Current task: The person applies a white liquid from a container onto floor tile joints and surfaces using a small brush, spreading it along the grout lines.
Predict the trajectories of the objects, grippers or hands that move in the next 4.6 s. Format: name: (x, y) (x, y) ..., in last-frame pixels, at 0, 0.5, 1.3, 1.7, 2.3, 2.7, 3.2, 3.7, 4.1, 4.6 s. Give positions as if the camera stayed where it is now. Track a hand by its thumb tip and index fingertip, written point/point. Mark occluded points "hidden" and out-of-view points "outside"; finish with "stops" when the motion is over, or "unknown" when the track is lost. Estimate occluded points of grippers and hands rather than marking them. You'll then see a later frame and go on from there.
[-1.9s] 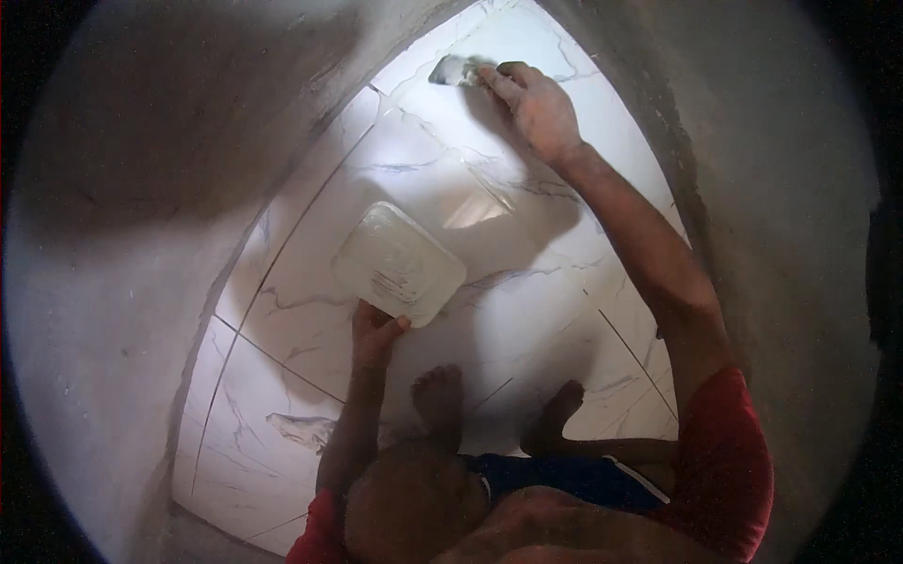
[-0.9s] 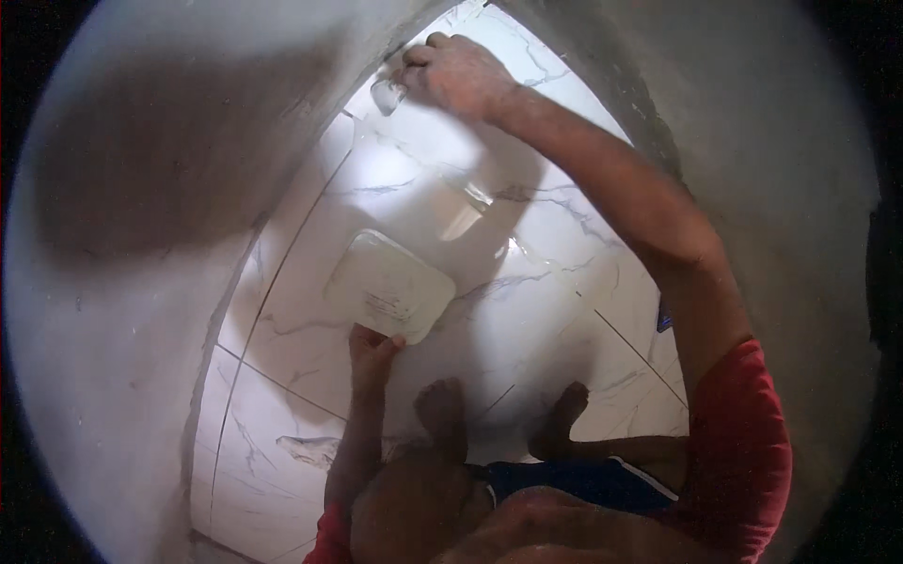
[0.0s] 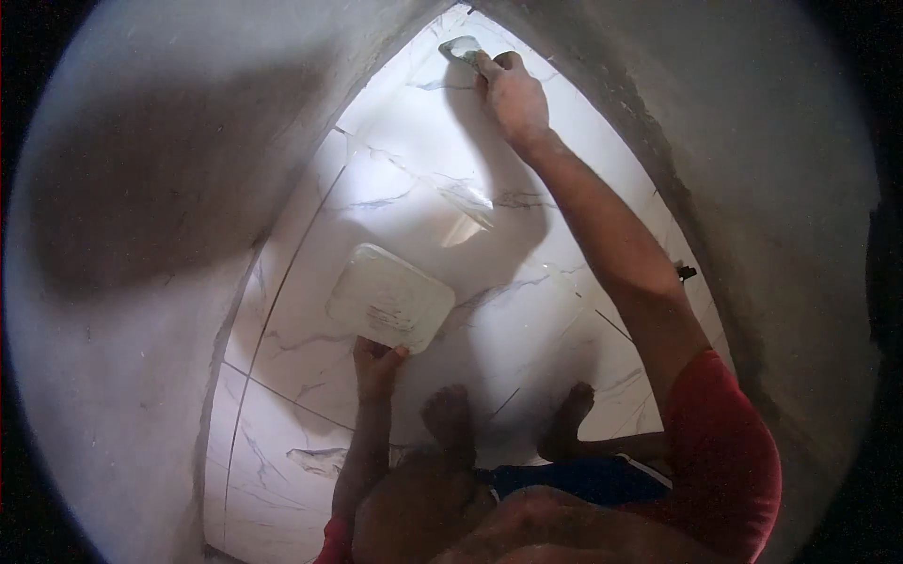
white rectangular plastic container: (391, 298) (387, 298) (397, 314) (417, 325) stops
small brush-like spreader: (470, 54) (469, 107) (629, 279) (632, 265) (628, 269) (609, 279) (594, 274) (601, 292) (559, 267) (542, 268)
left hand: (404, 347)/(387, 317) (402, 348)/(385, 315) (414, 364)/(394, 327) (433, 375)/(413, 336) stops
right hand: (482, 75)/(482, 59) (499, 115)/(494, 109) (641, 293)/(643, 284) (641, 271)/(648, 256) (638, 265)/(642, 260) (616, 277)/(619, 272) (604, 271)/(614, 258) (608, 298)/(614, 281) (570, 284)/(570, 268) (557, 278)/(554, 264)

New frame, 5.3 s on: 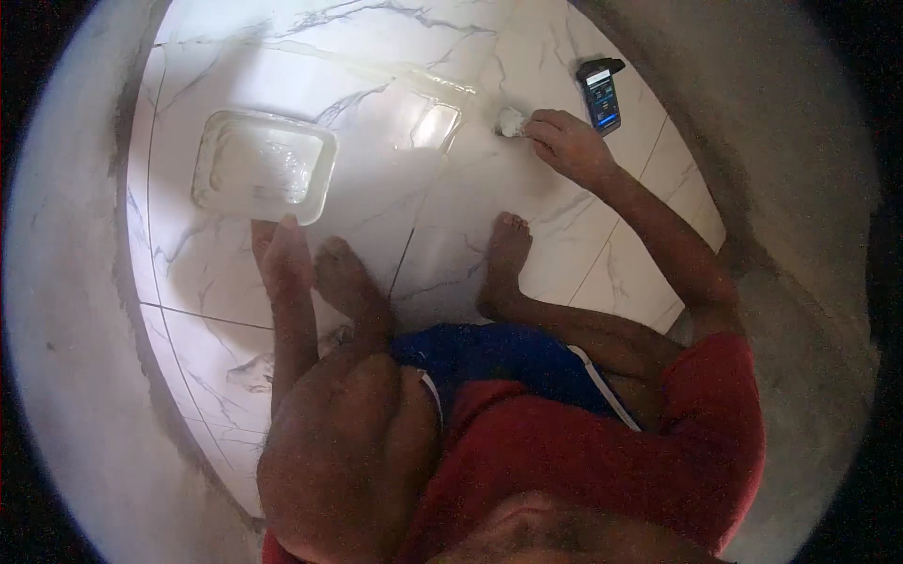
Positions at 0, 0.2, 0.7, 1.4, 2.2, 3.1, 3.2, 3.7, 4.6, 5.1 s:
white rectangular plastic container: (265, 168) (264, 167) (264, 170) (236, 187) (233, 182) (237, 180) (235, 181) (242, 181) (244, 185) (244, 190)
small brush-like spreader: (518, 125) (528, 126) (542, 124) (206, 26) (259, 34) (188, 41) (185, 43) (184, 45) (195, 31) outside
left hand: (288, 217)/(267, 184) (286, 217)/(266, 184) (288, 219)/(266, 186) (261, 228)/(242, 201) (252, 222)/(241, 198) (253, 222)/(245, 199) (252, 223)/(245, 198) (258, 223)/(252, 201) (258, 227)/(249, 203) (260, 230)/(248, 206)
right hand: (538, 144)/(531, 127) (547, 142)/(543, 125) (560, 125)/(558, 131) (217, 27)/(224, 14) (285, 39)/(267, 28) (214, 44)/(196, 37) (210, 46)/(191, 39) (209, 46)/(189, 42) (217, 39)/(205, 28) outside

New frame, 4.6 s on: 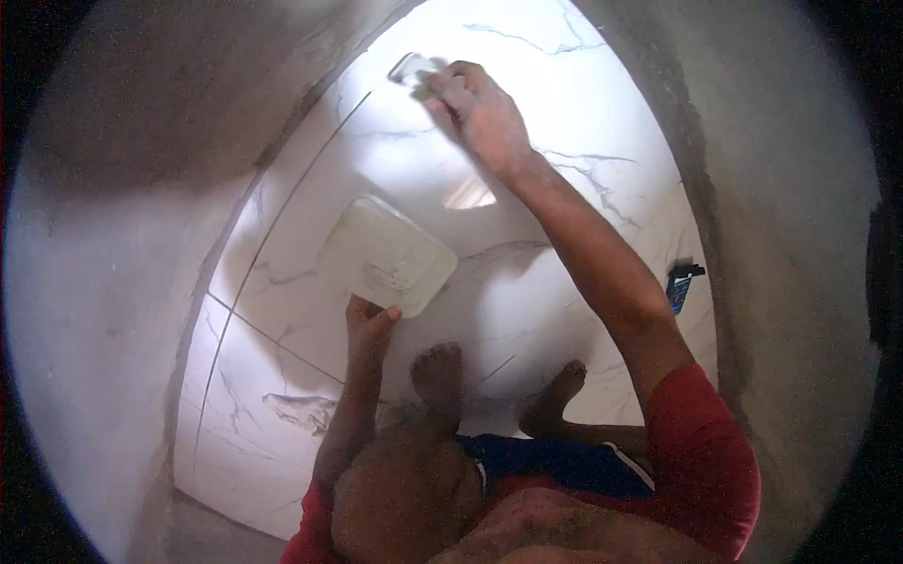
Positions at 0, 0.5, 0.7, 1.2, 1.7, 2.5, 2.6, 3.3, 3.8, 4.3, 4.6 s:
white rectangular plastic container: (388, 257) (383, 259) (386, 259) (385, 261) (383, 259) (378, 263) (381, 262) (379, 263) (380, 263) (390, 256) (367, 261)
small brush-like spreader: (420, 75) (434, 31) outside (414, 87) (397, 88) (474, 8) outside outside outside outside (504, 19)
right hand: (440, 103)/(433, 81) (457, 39)/(447, 24) outside (407, 104)/(420, 97) (393, 99)/(387, 100) (473, 18)/(458, 17) (488, 8)/(472, 7) outside outside outside (501, 44)/(485, 59)

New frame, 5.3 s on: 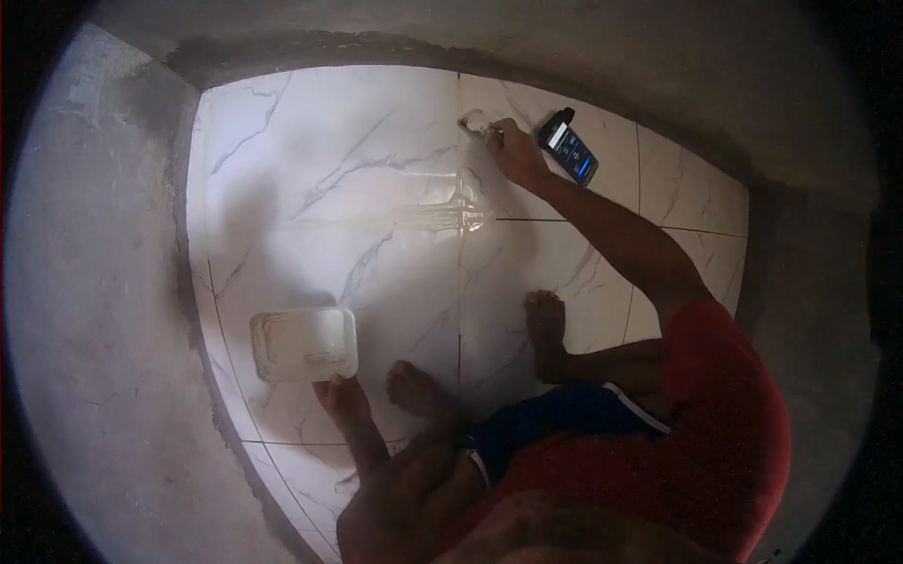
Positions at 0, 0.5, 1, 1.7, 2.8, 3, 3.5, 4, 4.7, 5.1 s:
white rectangular plastic container: (305, 344) (315, 340) (321, 341) (320, 343) (327, 333) (329, 332) (332, 326) (331, 325) (326, 326) (313, 336)
small brush-like spreader: (483, 125) (478, 103) (481, 88) (476, 84) (473, 107) (471, 98) (484, 218) (516, 225) (520, 216) (403, 219)
left hand: (334, 377)/(312, 353) (345, 375)/(323, 348) (349, 379)/(327, 351) (352, 380)/(327, 352) (360, 369)/(333, 342) (361, 369)/(335, 343) (363, 360)/(337, 336) (360, 364)/(336, 336) (354, 362)/(330, 339) (346, 369)/(321, 349)
right hand: (491, 133)/(500, 125) (486, 107)/(493, 105) (490, 94)/(493, 90) (497, 92)/(486, 75) (490, 113)/(489, 106) (479, 108)/(483, 101) (500, 231)/(505, 219) (526, 236)/(526, 219) (540, 233)/(540, 213) (429, 230)/(420, 207)

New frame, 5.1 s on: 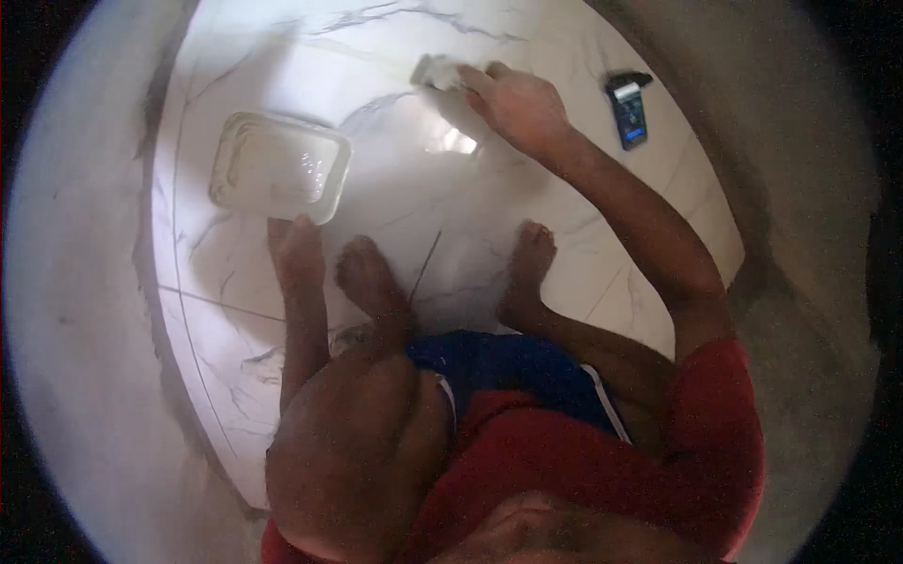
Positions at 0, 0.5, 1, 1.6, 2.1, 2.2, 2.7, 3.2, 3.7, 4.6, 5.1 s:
white rectangular plastic container: (281, 168) (276, 177) (274, 181) (273, 174) (280, 163) (280, 158) (283, 151) (281, 143) (284, 144) (271, 349) (293, 359)
small brush-like spreader: (444, 75) hidden hidden (433, 71) (508, 106) (496, 78) (526, 105) (501, 140) (456, 149) (268, 46) (410, 61)
left hand: (304, 216)/(283, 187) (292, 224)/(278, 195) (293, 229)/(280, 198) (294, 219)/(278, 187) (301, 211)/(278, 184) (299, 207)/(277, 179) (300, 198)/(282, 169) (296, 192)/(283, 162) (304, 192)/(281, 164) (314, 380)/(292, 348) (331, 383)/(310, 356)
right hand: (469, 96)/(468, 72) (233, 19)/(246, 15) (252, 32)/(270, 23) (449, 85)/(451, 69) (519, 114)/(524, 106) (509, 95)/(517, 88) (528, 122)/(540, 117) (505, 157)/(517, 149) (464, 173)/(473, 154) (264, 42)/(278, 36) (425, 67)/(428, 54)

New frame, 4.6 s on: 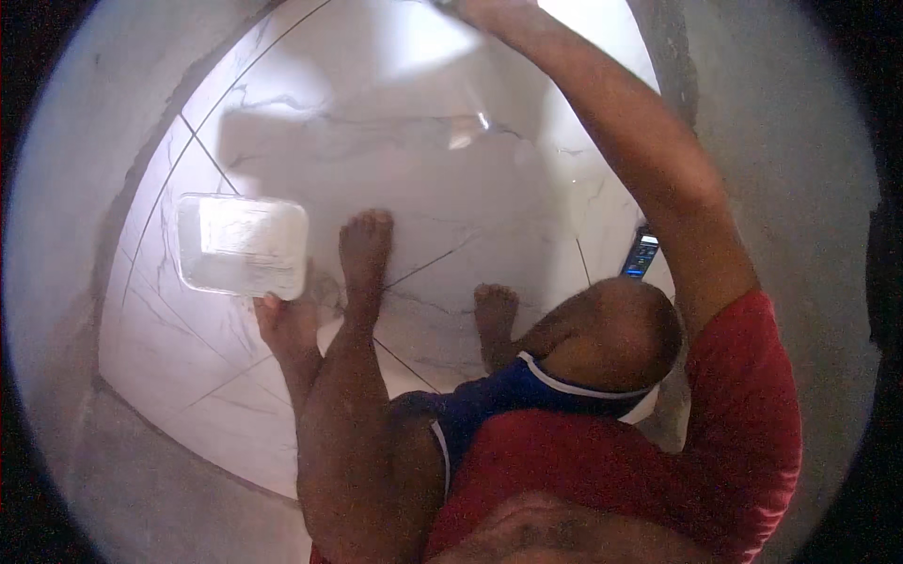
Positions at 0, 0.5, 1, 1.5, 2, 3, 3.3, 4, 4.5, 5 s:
white rectangular plastic container: (243, 245) (248, 268) (279, 229) (283, 234) (270, 245) (270, 244) (266, 244) (263, 241) stops
small brush-like spreader: (446, 4) (528, 107) (543, 182) (559, 183) (564, 166) (535, 119) (553, 198) (495, 223) (463, 246) (430, 259)
left hand: (264, 300)/(259, 258) (269, 313)/(264, 277) (283, 274)/(281, 236) (284, 281)/(282, 241) (274, 290)/(271, 256) (276, 286)/(271, 258) (274, 285)/(270, 256) (274, 282)/(269, 252) stops
right hand: outside/(458, 5) (536, 120)/(543, 112) (542, 196)/(552, 199) (558, 190)/(568, 196) (565, 175)/(576, 183) (546, 138)/(558, 127) (557, 209)/(569, 199) (499, 236)/(514, 243) (468, 264)/(482, 259) (439, 279)/(451, 270)

